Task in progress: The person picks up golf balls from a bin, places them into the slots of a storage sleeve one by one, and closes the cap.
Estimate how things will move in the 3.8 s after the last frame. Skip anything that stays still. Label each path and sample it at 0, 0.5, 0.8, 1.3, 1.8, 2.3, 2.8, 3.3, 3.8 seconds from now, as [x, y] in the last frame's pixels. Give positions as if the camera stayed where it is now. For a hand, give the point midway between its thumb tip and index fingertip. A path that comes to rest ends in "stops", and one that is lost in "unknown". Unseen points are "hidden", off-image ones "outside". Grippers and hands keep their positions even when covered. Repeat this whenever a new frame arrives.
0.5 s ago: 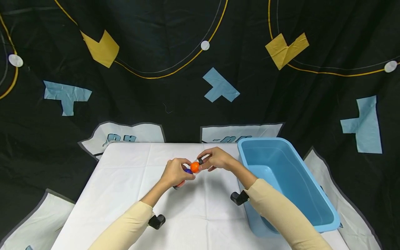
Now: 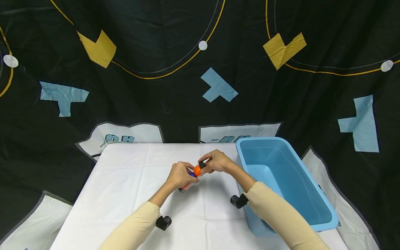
clear golf ball storage sleeve: [189, 179] [192, 182] [192, 182] [191, 183] [192, 183] [191, 183] [191, 183] [190, 183] [182, 172]
orange golf ball: [198, 171] [200, 175] [199, 175] [199, 175] [198, 175] [198, 175] [196, 175] [195, 175] [183, 166]
black sleeve cap: [202, 165] [204, 169] [203, 169] [202, 169] [202, 168] [202, 169] [200, 169] [199, 170] [184, 160]
left hand: [198, 176] [200, 179] [200, 180] [200, 180] [199, 180] [200, 180] [199, 180] [198, 180] [184, 169]
right hand: [200, 167] [202, 172] [201, 172] [203, 171] [203, 170] [204, 172] [202, 173] [200, 173] [210, 164]

